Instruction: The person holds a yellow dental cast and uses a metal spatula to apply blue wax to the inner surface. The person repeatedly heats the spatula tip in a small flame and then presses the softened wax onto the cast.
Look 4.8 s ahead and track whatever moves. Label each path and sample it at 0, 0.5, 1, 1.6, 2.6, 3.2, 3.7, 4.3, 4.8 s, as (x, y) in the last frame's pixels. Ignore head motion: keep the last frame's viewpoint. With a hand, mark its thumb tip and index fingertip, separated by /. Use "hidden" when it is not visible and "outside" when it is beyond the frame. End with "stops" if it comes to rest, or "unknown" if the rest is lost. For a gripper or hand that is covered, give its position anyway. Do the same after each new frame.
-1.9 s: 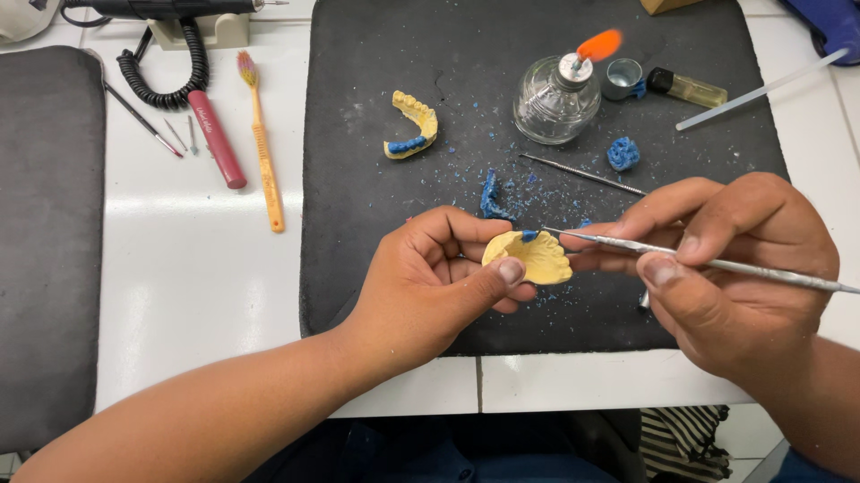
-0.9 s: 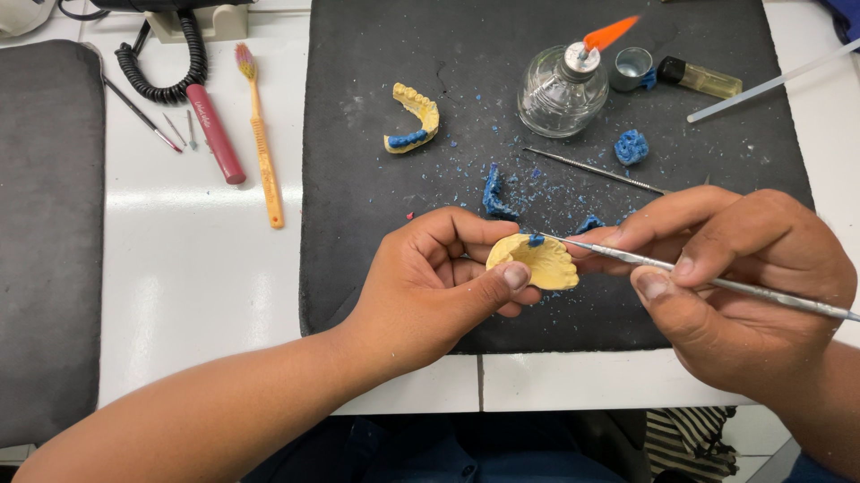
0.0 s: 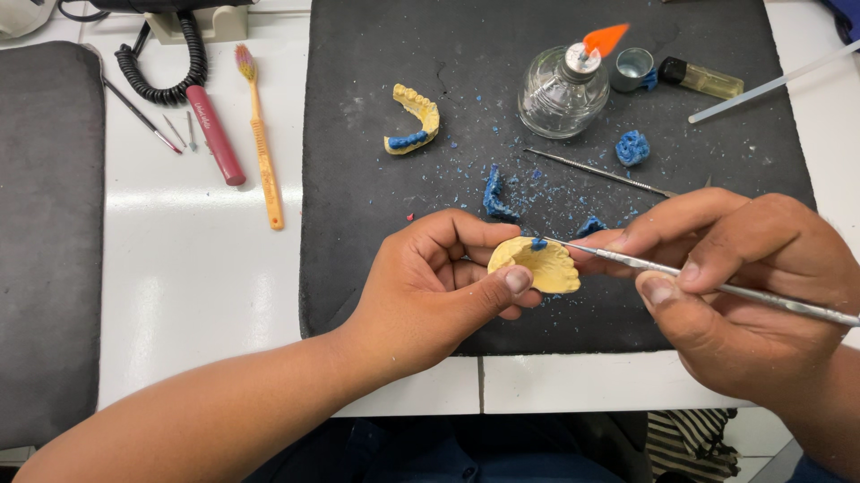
yellow dental cast with one blue wax tooth: hidden hidden (537, 259) (533, 270) (529, 253) (528, 259) (524, 267) (523, 262) (518, 261)
double-ended metal wax spatula: (719, 287) (724, 287) (734, 285) (736, 303) (743, 167) (810, 116) (758, 81) (720, 265) (708, 305)
right hand: (658, 276)/(693, 262) (662, 278)/(698, 263) (689, 278)/(724, 261) (693, 292)/(726, 281) (653, 218)/(671, 215) (736, 110)/(764, 113) (699, 61)/(713, 57) (664, 262)/(683, 237) (656, 300)/(672, 288)

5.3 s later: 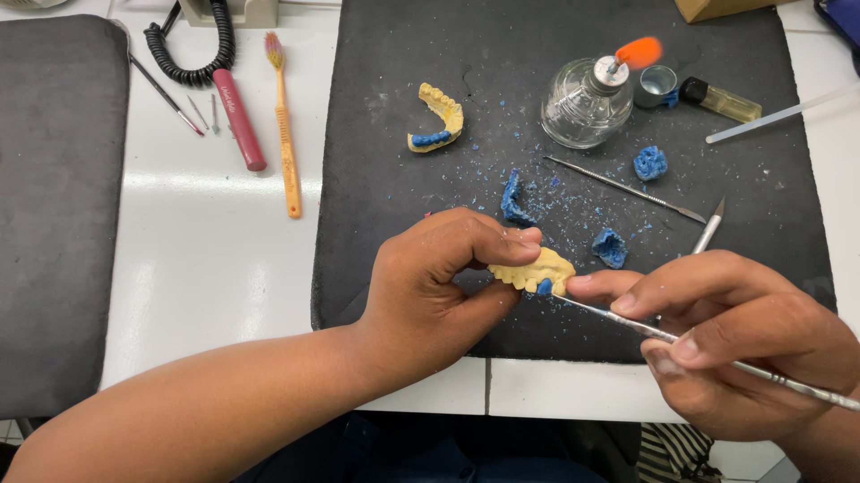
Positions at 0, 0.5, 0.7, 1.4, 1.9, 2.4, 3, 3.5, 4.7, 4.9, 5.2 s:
double-ended metal wax spatula: (719, 358) (723, 346) (720, 350) (715, 353) (714, 355) (716, 352) (717, 357) (717, 353) (763, 224) (750, 219) (750, 216)
right hand: (660, 351)/(674, 345) (670, 337)/(685, 328) (666, 342)/(680, 331) (661, 346)/(673, 334) (660, 350)/(674, 339) (663, 349)/(675, 334) (659, 351)/(671, 342) (662, 348)/(675, 332) (659, 238)/(678, 236) (652, 237)/(669, 233) (654, 238)/(670, 234)

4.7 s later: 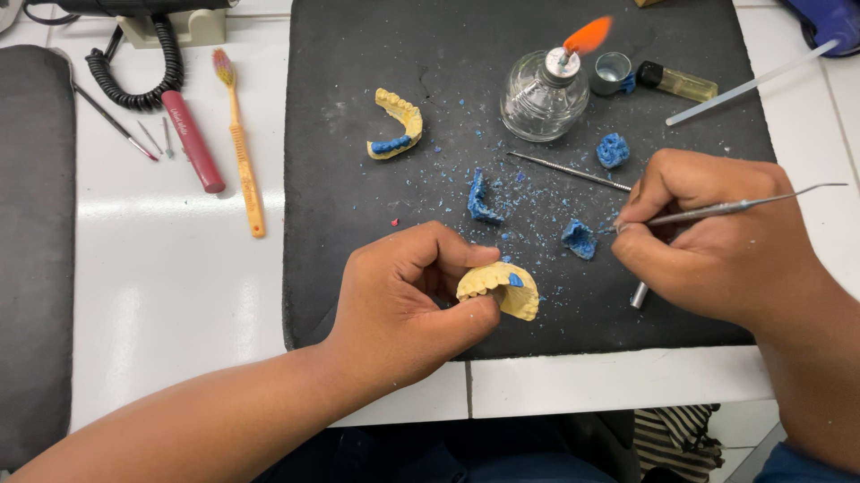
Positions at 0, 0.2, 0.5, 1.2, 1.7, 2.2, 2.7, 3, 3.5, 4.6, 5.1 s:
double-ended metal wax spatula: (722, 209) (709, 205) (710, 202) (738, 92) (738, 96) (695, 327) (691, 338) stops
right hand: (625, 229)/(642, 227) (618, 229)/(634, 224) (620, 230)/(635, 225) (671, 70)/(692, 63) (675, 69)/(692, 66) (637, 318)/(653, 304) (625, 336)/(643, 320) (626, 346)/(638, 328) (619, 346)/(638, 326) stops

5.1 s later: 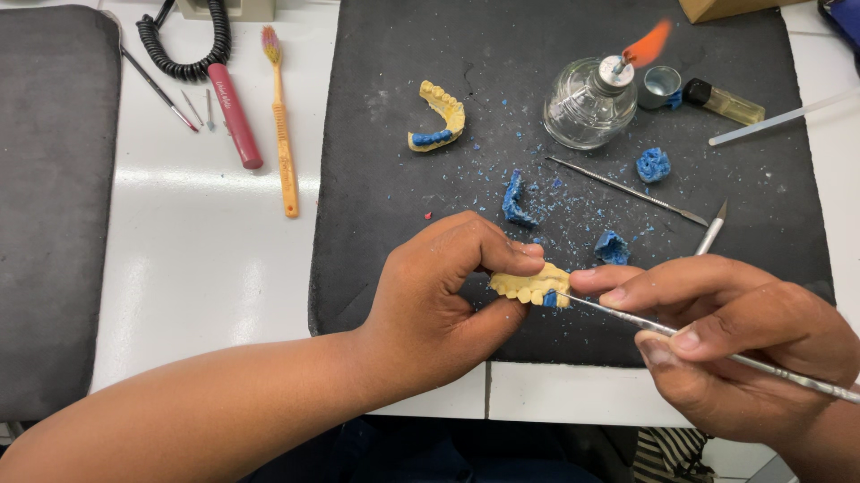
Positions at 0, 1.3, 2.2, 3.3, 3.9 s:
double-ended metal wax spatula: (726, 354) (720, 362) (763, 210) (782, 123) (773, 188)
left hand: (521, 300)/(519, 274) (518, 297)/(515, 273) (520, 289)/(524, 259) (534, 296)/(534, 259) (530, 298)/(536, 261)
right hand: (652, 349)/(672, 331) (648, 357)/(671, 341) (657, 243)/(678, 241) (748, 103)/(743, 96) (737, 187)/(732, 170)

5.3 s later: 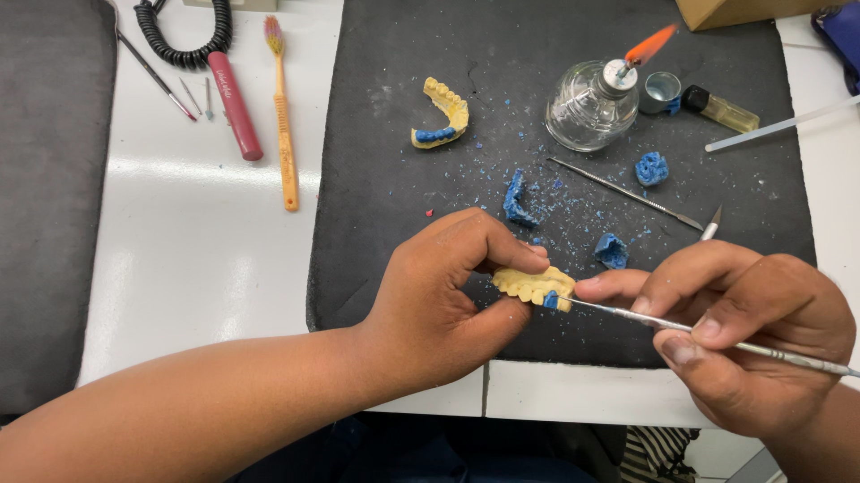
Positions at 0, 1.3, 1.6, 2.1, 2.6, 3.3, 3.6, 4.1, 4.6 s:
double-ended metal wax spatula: (726, 341) (721, 352) (720, 350) (720, 350) (727, 350) (755, 223) (784, 233) (764, 228) (805, 207)
small hollow blue wax piece: (610, 252) (610, 252) (610, 252) (610, 252) (610, 252) (610, 252) (610, 252) (610, 252) (632, 244)
left hand: (523, 298)/(527, 271) (521, 299)/(529, 272) (522, 300)/(529, 273) (525, 300)/(529, 273) (523, 301)/(528, 274) (538, 318)/(528, 283) stops
right hand: (671, 332)/(701, 325) (666, 345)/(694, 336) (667, 343)/(694, 333) (667, 343)/(693, 334) (669, 337)/(697, 330) (715, 215)/(737, 197) (686, 221)/(709, 228) (665, 247)/(699, 253) (707, 216)/(734, 240)

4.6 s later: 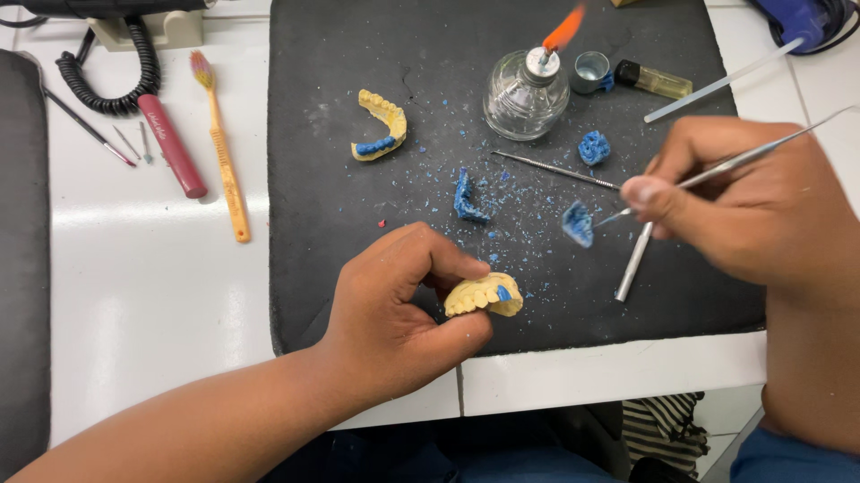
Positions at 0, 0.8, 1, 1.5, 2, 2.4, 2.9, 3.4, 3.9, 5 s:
yellow dental cast with one blue wax tooth: (484, 294) (489, 312) (491, 316) (490, 298) (485, 287) (452, 241) (468, 258) (469, 265) (474, 276) (475, 281)
double-ended metal wax spatula: (723, 166) (716, 77) (694, 74) (689, 80) (692, 79) (746, 87) (747, 67) (718, 121) (649, 236) (644, 251)
small hollow blue wax piece: (578, 224) (566, 244) stops
left hand: (479, 311)/(471, 277) (480, 329)/(486, 295) (487, 332)/(490, 298) (484, 318)/(493, 279) (479, 304)/(484, 269) (460, 252)/(446, 224) (472, 273)/(465, 238) (475, 278)/(463, 250) (473, 288)/(468, 255) (470, 286)/(465, 244)
right hand: (638, 188)/(667, 207) (688, 69)/(693, 76) (666, 67)/(673, 61) (654, 69)/(657, 62) (658, 74)/(656, 66) (767, 57)/(736, 105) (726, 45)/(712, 90) (710, 125)/(698, 142) (624, 233)/(630, 240) (616, 260)/(626, 256)

